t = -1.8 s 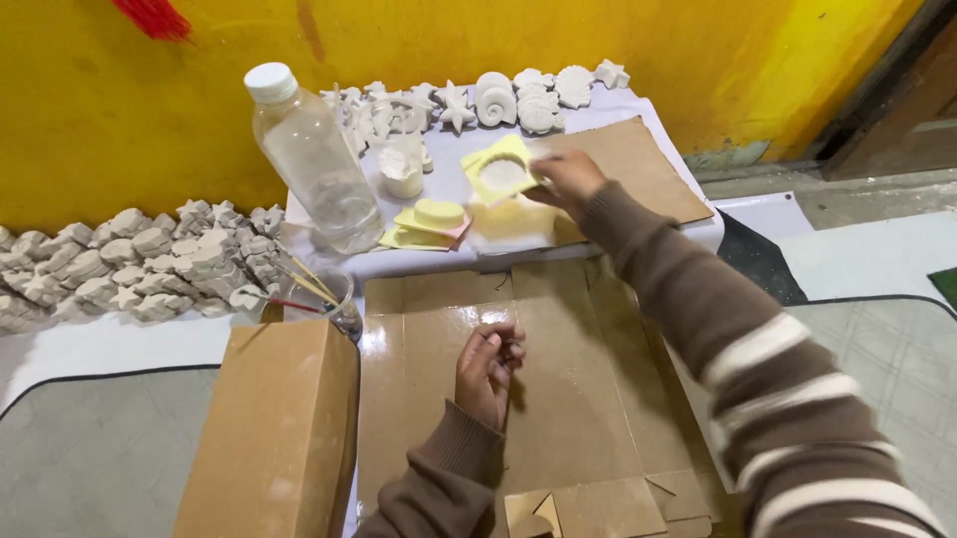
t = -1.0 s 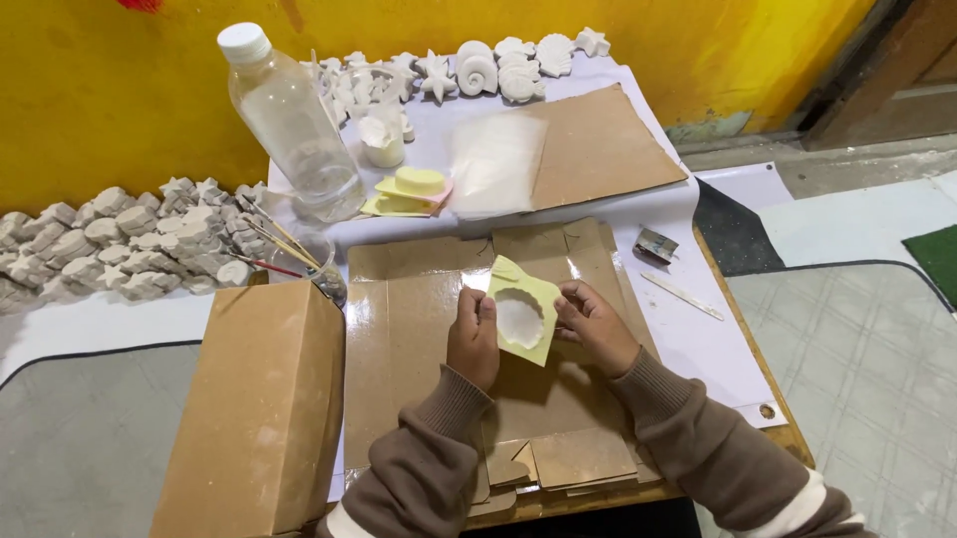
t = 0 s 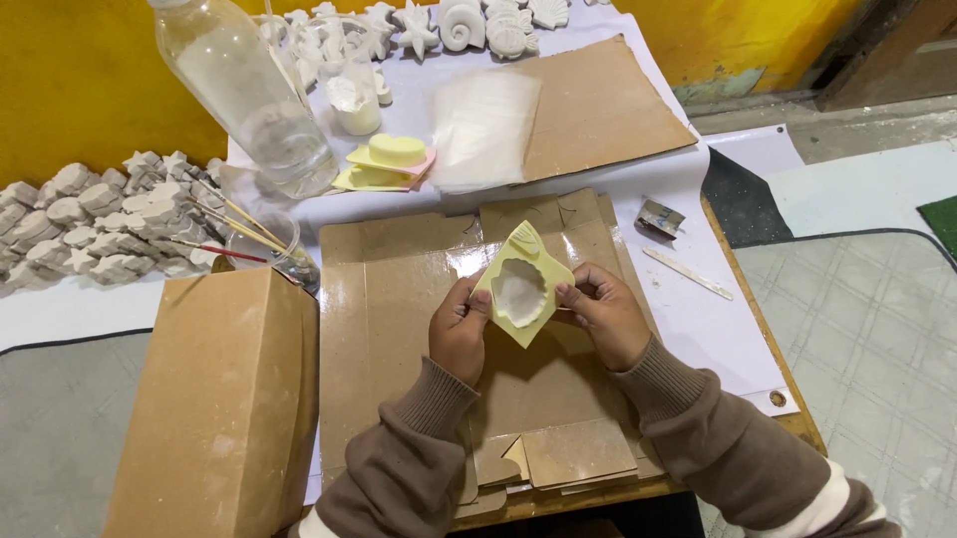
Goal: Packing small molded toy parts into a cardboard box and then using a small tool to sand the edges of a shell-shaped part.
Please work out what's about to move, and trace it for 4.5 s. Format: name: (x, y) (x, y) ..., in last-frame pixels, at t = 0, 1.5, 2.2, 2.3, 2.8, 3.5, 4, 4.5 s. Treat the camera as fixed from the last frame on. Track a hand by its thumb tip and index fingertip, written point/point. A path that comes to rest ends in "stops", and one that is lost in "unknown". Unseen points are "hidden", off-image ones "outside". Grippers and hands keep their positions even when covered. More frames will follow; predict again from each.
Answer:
yellow silicone shell mold: (523, 284) (535, 332) (533, 330) (534, 313) (549, 294) (550, 337) (529, 322) (523, 327)
white plaster scallop shell: (519, 293) (530, 336) (527, 333) (531, 313) (545, 299) (548, 335) (529, 321) (523, 326)
left hand: (480, 284)/(493, 306) (505, 305)/(503, 328) (503, 301)/(501, 318) (500, 293)/(503, 304) (515, 306)/(502, 308) (515, 308)/(508, 323) (493, 298)/(497, 319) (495, 298)/(493, 318)
right hand: (559, 282)/(563, 290) (553, 285)/(556, 300) (548, 287)/(551, 302) (557, 278)/(556, 289) (554, 291)/(584, 268) (554, 294)/(548, 299) (558, 290)/(563, 302) (551, 293)/(552, 306)

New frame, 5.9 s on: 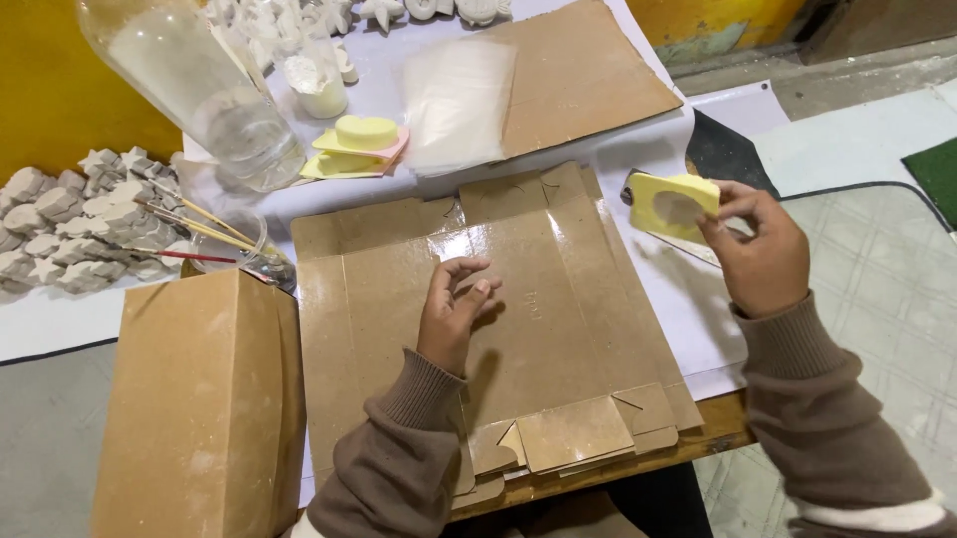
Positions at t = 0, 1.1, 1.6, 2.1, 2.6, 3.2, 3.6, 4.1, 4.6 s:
yellow silicone shell mold: (674, 208) (519, 276) (511, 291) (513, 295) (521, 306) (517, 310) (510, 303) (487, 289) (488, 292)
white plaster scallop shell: (677, 209) (524, 285) (512, 297) (513, 301) (522, 312) (518, 309) (510, 297) (490, 281) (487, 280)
left hand: (486, 284)/(481, 269) (483, 281)/(500, 282) (455, 281)/(476, 280) (458, 280)/(477, 282) (475, 282)/(496, 289) (477, 287)/(492, 288) (474, 279)/(491, 272) (446, 275)/(464, 264) (446, 277)/(464, 263)
right hand: (701, 216)/(717, 221) (555, 254)/(563, 258) (552, 263)/(553, 278) (556, 262)/(556, 278) (552, 259)/(556, 283) (546, 266)/(546, 280) (531, 261)/(511, 274) (513, 289)/(507, 296) (513, 291)/(518, 298)

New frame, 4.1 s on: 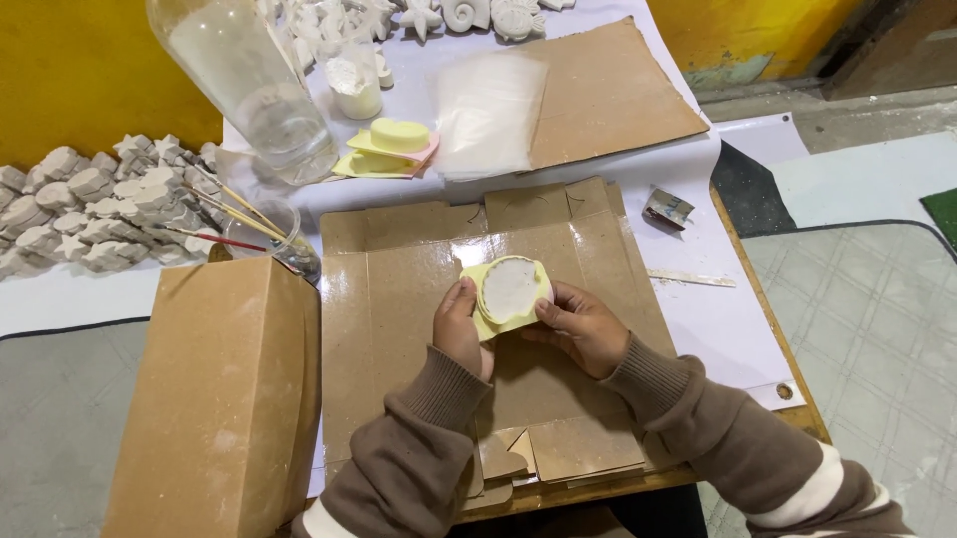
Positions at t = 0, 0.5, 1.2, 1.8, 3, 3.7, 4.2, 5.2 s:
yellow silicone shell mold: (507, 296) (507, 299) (514, 304) (541, 267) (547, 280) (569, 260) (614, 215) (566, 296)
white plaster scallop shell: (510, 288) (507, 287) (508, 297) (521, 278) (520, 283) (505, 285) (493, 324) (497, 339)
left hand: (467, 280)/(484, 270) (467, 281)/(484, 270) (471, 282)/(477, 291) (501, 273)/(498, 250) (535, 298)/(510, 261) (499, 299)/(495, 258) (455, 341)/(516, 285) (453, 358)/(525, 300)
right hand: (533, 297)/(526, 303) (533, 299)/(537, 307) (538, 301)/(548, 307) (547, 297)/(558, 296) (566, 293)/(572, 304) (609, 256)/(603, 262) (593, 256)/(633, 223) (565, 305)/(564, 249)

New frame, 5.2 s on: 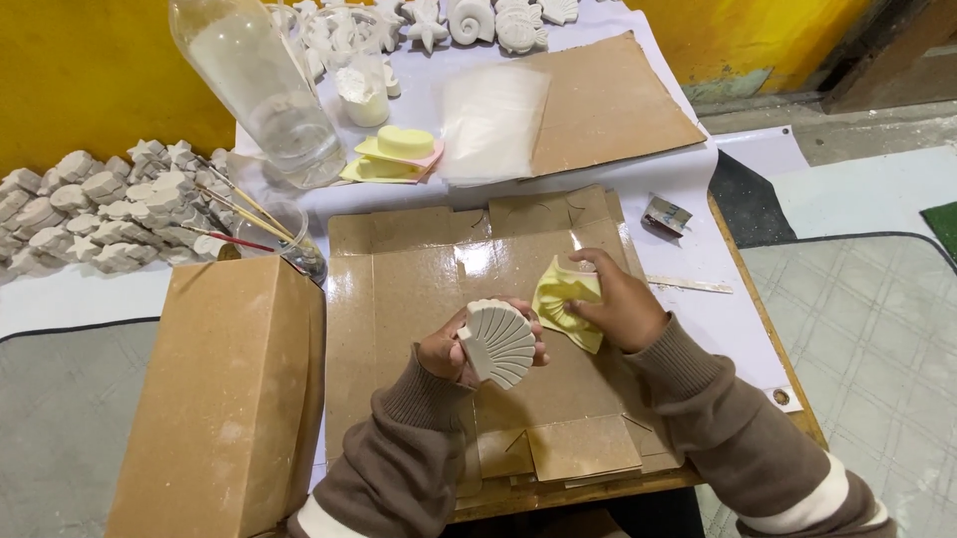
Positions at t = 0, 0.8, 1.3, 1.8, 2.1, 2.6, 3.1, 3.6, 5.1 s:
yellow silicone shell mold: (567, 302) (564, 298) (570, 297) (573, 303) (574, 286) (575, 290) (557, 265) (538, 127) (411, 117)
white plaster scallop shell: (498, 342) (496, 305) (522, 316) (534, 320) (532, 319) (532, 323) (493, 288) (491, 306) (485, 292)
left hand: (454, 360)/(526, 304) (465, 312)/(510, 267) (501, 320)/(531, 289) (521, 317)/(543, 295) (516, 314)/(539, 297) (515, 319)/(542, 302) (465, 286)/(499, 267) (458, 305)/(506, 276) (446, 289)/(504, 266)
right hand: (566, 311)/(565, 256) (561, 299)/(565, 254) (560, 297)/(560, 267) (569, 285)/(566, 266) (578, 268)/(576, 245) (567, 288)/(573, 249) (590, 260)/(581, 234) (560, 142)/(574, 75) (697, 291)/(700, 289)

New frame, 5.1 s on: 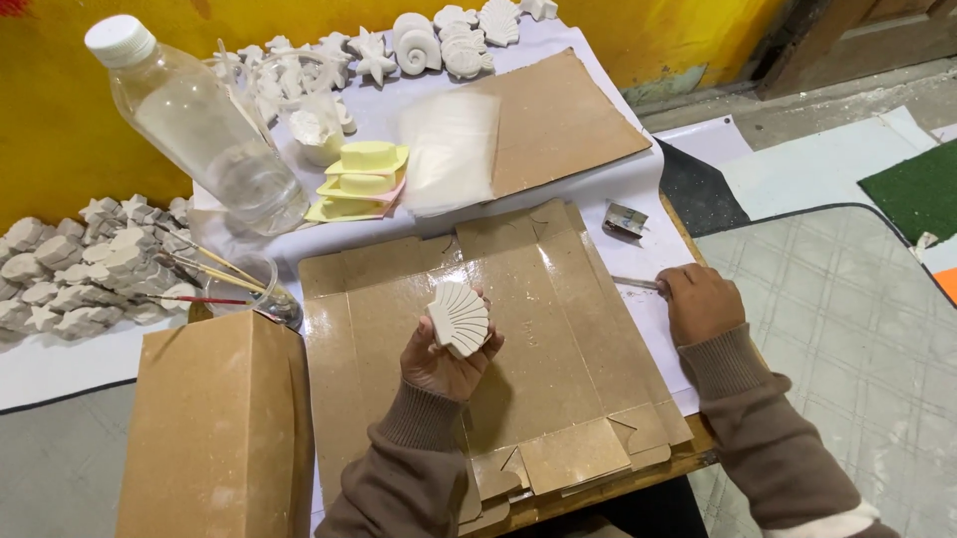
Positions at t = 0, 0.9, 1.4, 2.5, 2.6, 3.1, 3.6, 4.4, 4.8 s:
white plaster scallop shell: (459, 318) (456, 320) (468, 344) (507, 331) (509, 331) (514, 314) (481, 312) (497, 333) (500, 336)
flat wooden stick: (640, 282) (641, 263) (644, 230) (536, 291) (542, 287) (560, 276) (542, 276) (519, 301) (517, 303)
left hand: (421, 321)/(475, 290) (420, 325)/(476, 292) (429, 349)/(496, 315) (515, 356)/(499, 292) (520, 357)/(502, 294) (538, 347)/(499, 280) (441, 305)/(479, 293) (464, 312)/(505, 318) (467, 317)/(502, 320)
right hand: (661, 286)/(664, 284) (662, 274)/(660, 266) (691, 265)/(676, 252) (512, 328)/(520, 323) (518, 318)/(525, 326) (530, 308)/(557, 327) (560, 289)/(538, 292) (543, 306)/(535, 299) (544, 305)/(536, 301)

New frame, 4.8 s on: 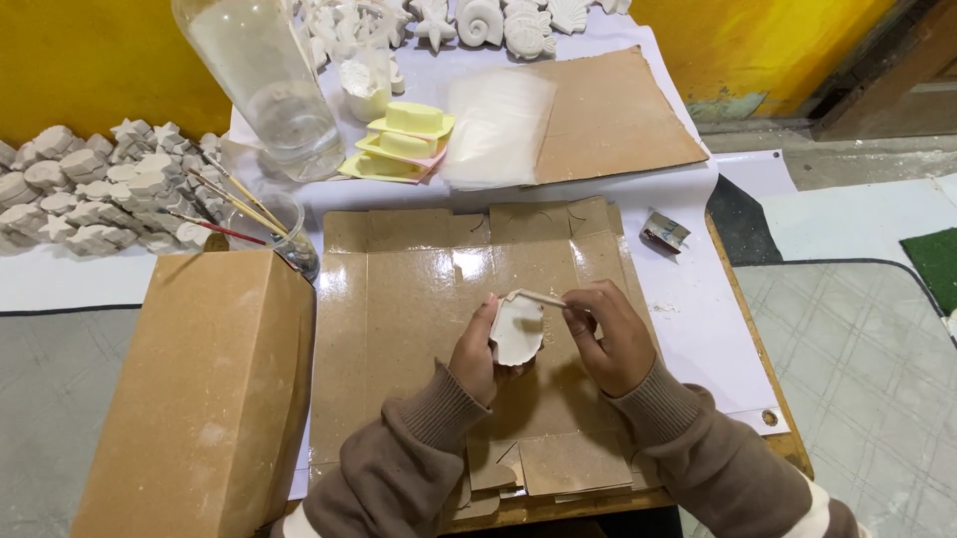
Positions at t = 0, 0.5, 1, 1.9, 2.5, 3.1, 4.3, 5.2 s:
white plaster scallop shell: (517, 330) (516, 331) (516, 330) (516, 329) (513, 328) (513, 331) (503, 325) (498, 319)
flat wooden stick: (544, 299) (534, 308) (530, 307) (530, 304) (530, 303) (532, 306) (526, 314) (521, 318)
left hand: (487, 305)/(522, 315) (489, 298)/(526, 313) (487, 301)/(521, 317) (489, 302)/(524, 309) (485, 299)/(517, 304) (485, 301)/(520, 303) (474, 294)/(510, 300) (469, 290)/(503, 285)
right hand: (570, 307)/(563, 300) (561, 308)/(553, 304) (561, 310)/(552, 306) (558, 308)/(551, 303) (559, 306)/(550, 302) (563, 307)/(552, 306) (558, 319)/(550, 314) (552, 325)/(544, 319)

